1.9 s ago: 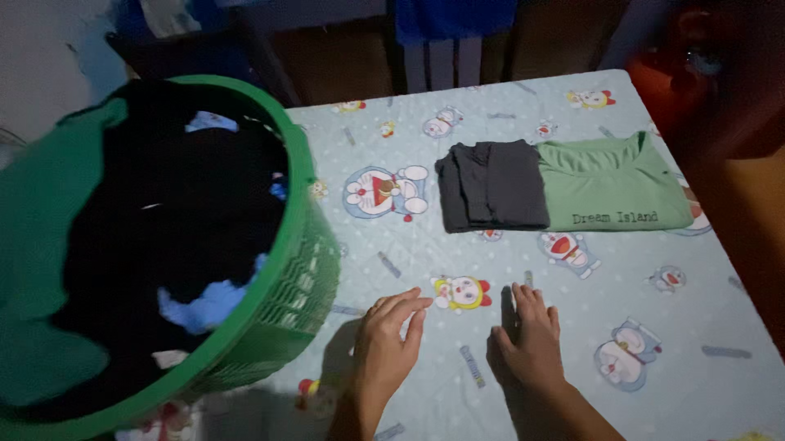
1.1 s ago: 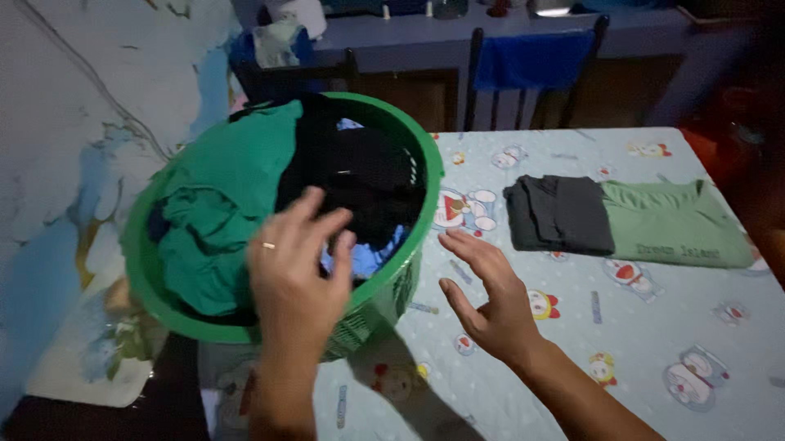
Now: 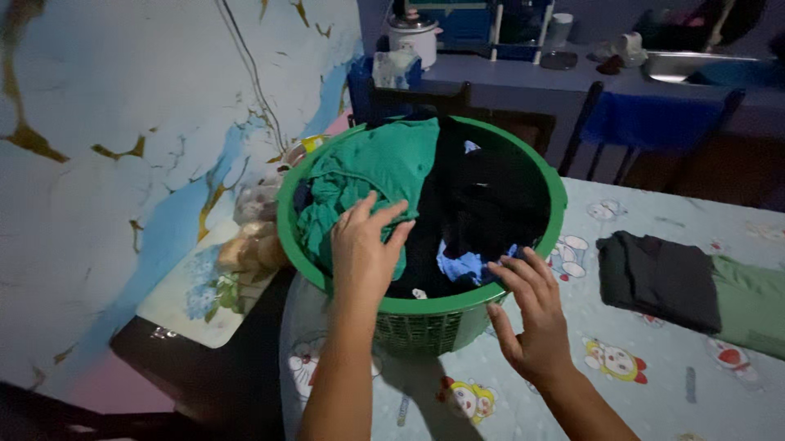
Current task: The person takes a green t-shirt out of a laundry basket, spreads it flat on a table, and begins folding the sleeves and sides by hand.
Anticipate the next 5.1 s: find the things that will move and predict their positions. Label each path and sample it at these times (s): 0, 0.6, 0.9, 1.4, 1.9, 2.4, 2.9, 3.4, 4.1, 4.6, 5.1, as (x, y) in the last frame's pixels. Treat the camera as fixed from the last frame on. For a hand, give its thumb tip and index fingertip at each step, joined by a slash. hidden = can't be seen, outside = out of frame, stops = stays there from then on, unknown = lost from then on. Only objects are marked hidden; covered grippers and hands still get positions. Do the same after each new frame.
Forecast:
dark green t-shirt: (368, 184) (370, 194) (385, 199) (412, 209) (469, 213) (442, 202) (461, 228) (456, 227) (533, 248) (601, 285) outside
left hand: (410, 224)/(401, 203) (442, 223)/(440, 222) (547, 284)/(545, 258) (608, 350)/(611, 324) (453, 255)/(452, 182) (479, 248)/(500, 224) (590, 402)/(670, 397) (507, 296)/(566, 278) (474, 241)/(486, 213) (652, 333)/(649, 315) outside
right hand: (492, 305)/(495, 268) (483, 310)/(492, 267) (490, 318)/(534, 250) (541, 343)/(557, 302) (584, 373)/(626, 335) (662, 348)/(660, 340) (622, 411)/(624, 351) (622, 379)/(594, 362) (724, 436)/(738, 411) outside outside

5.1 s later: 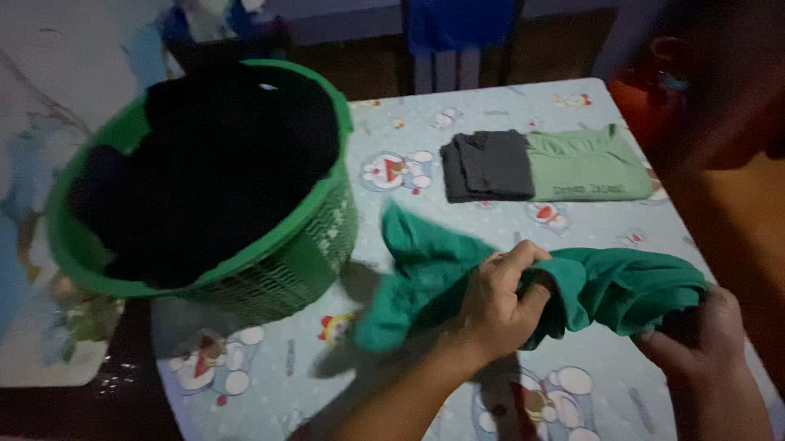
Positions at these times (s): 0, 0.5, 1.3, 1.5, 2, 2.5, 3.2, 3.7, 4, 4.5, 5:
dark green t-shirt: (552, 288) (579, 277) (594, 208) (560, 253) (549, 296) (561, 289) (560, 293) (577, 288) (584, 291) (575, 295) (575, 295)
left hand: (549, 277)/(546, 263) (506, 220)/(499, 217) (499, 236)/(512, 209) (492, 303)/(504, 278) (485, 373)/(486, 350) (480, 357)/(469, 331) (430, 261)/(424, 254) (506, 270)/(490, 254) (586, 362)/(587, 332) (559, 358)/(547, 342) (525, 312)/(507, 311)
right hand: (636, 303)/(640, 283) (737, 264)/(700, 251) (764, 216)/(742, 217) (721, 286)/(704, 293) (679, 392)/(668, 379) (650, 376)/(631, 347) (590, 365)/(576, 328) (592, 361)/(580, 330) (588, 366)/(585, 339) (586, 331)/(580, 325) (546, 324)/(552, 318)

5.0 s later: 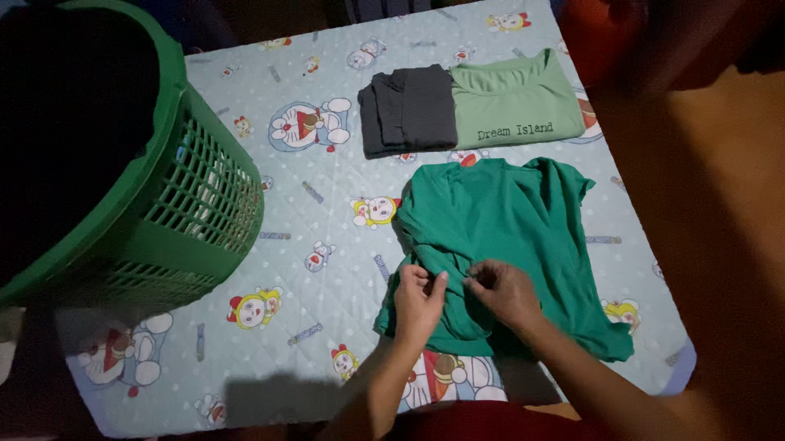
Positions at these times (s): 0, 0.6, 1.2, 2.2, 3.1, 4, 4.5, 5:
dark green t-shirt: (497, 251) (489, 251) (508, 267) (512, 255) (510, 250) (540, 277) (502, 272) (502, 256)
left hand: (443, 275)/(426, 274) (381, 269)/(398, 263) (366, 291)/(364, 288) (460, 193)/(453, 191) (514, 285)/(503, 270) (454, 251)/(453, 238) (386, 215)/(392, 210) (484, 259)/(483, 243)
right hand: (468, 284)/(476, 276) (543, 266)/(541, 276) (645, 291)/(624, 290) (528, 328)/(516, 302) (509, 321)/(524, 288) (641, 255)/(603, 245) (606, 264)/(607, 227) (536, 298)/(534, 255)

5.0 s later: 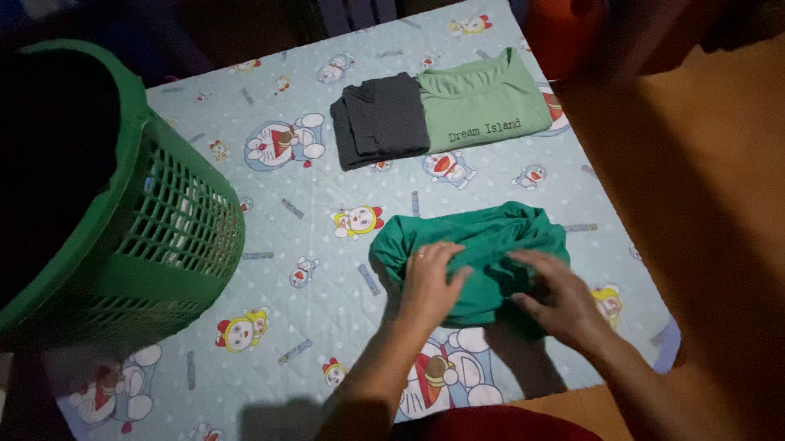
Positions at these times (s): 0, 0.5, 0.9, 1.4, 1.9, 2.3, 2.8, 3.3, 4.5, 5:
dark green t-shirt: (478, 260) (471, 264) (477, 264) (488, 273) (490, 273) (487, 276) (483, 278) (485, 276) (480, 253) (470, 238)
left hand: (461, 264)/(459, 248) (507, 336)/(516, 325) (509, 297)/(504, 298) (474, 264)/(466, 254) (406, 205)/(410, 203) (407, 215)/(407, 214) (424, 284)/(412, 286) (394, 250)/(395, 250) (477, 332)/(494, 345) (443, 268)/(454, 274)
right hand: (515, 299)/(510, 255) (542, 271)/(561, 270) (539, 300)/(551, 276) (566, 290)/(560, 279) (585, 283)/(567, 276) (572, 276)/(580, 254) (481, 275)/(494, 268) (545, 230)/(541, 234) (550, 235)/(564, 198) (546, 247)/(541, 232)

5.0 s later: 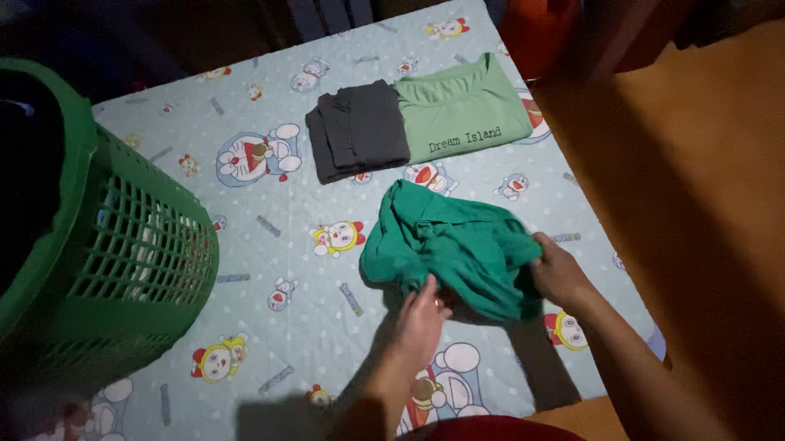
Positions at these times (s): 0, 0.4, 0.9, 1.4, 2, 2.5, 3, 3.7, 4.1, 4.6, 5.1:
dark green t-shirt: (454, 251) (447, 252) (453, 243) (440, 267) (436, 282) (435, 284) (410, 284) (397, 288) (398, 282) (422, 289) (402, 303)
left hand: (427, 283)/(439, 288) (492, 320)/(482, 299) (370, 266)/(388, 251) (362, 282)/(357, 262) (359, 304)/(344, 291) (363, 312)/(350, 310) (342, 311)/(330, 304) (296, 299)/(286, 284) (290, 280)/(292, 271) (311, 350)/(302, 328) (267, 302)/(242, 276)
right hand: (530, 258)/(524, 243) (521, 247)/(503, 253) (570, 230)/(542, 228) (568, 256)/(566, 240) (559, 284)/(554, 260) (479, 307)/(496, 323) (484, 301)/(499, 307) (503, 297)/(520, 242) (528, 277)/(526, 264) (570, 251)/(562, 250) (481, 337)/(497, 295)

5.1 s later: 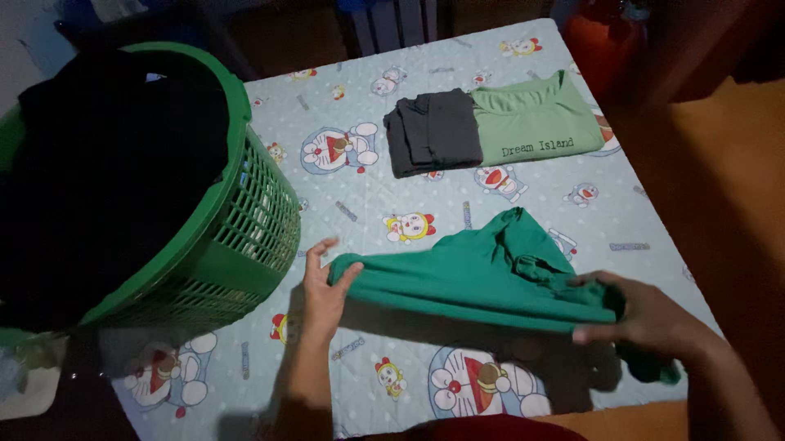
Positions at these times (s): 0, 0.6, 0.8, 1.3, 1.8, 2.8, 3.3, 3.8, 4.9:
dark green t-shirt: (491, 279) (480, 286) (487, 291) (471, 162) (467, 231) (468, 275) (471, 279) (472, 279) (494, 276)
left hand: (359, 269)/(336, 244) (419, 314)/(398, 275) (441, 309)/(439, 285) (383, 182)/(354, 152) (353, 295)/(349, 284) (458, 328)/(469, 311) (497, 341)/(498, 298) (497, 339)/(500, 295) (592, 279)/(597, 274)
right hand: (566, 319)/(578, 284) (535, 308)/(553, 271) (532, 299)/(535, 283) (573, 181)/(584, 141) (571, 294)/(553, 289) (613, 333)/(627, 306) (620, 318)/(614, 312) (598, 318)/(608, 323) (634, 342)/(633, 332)

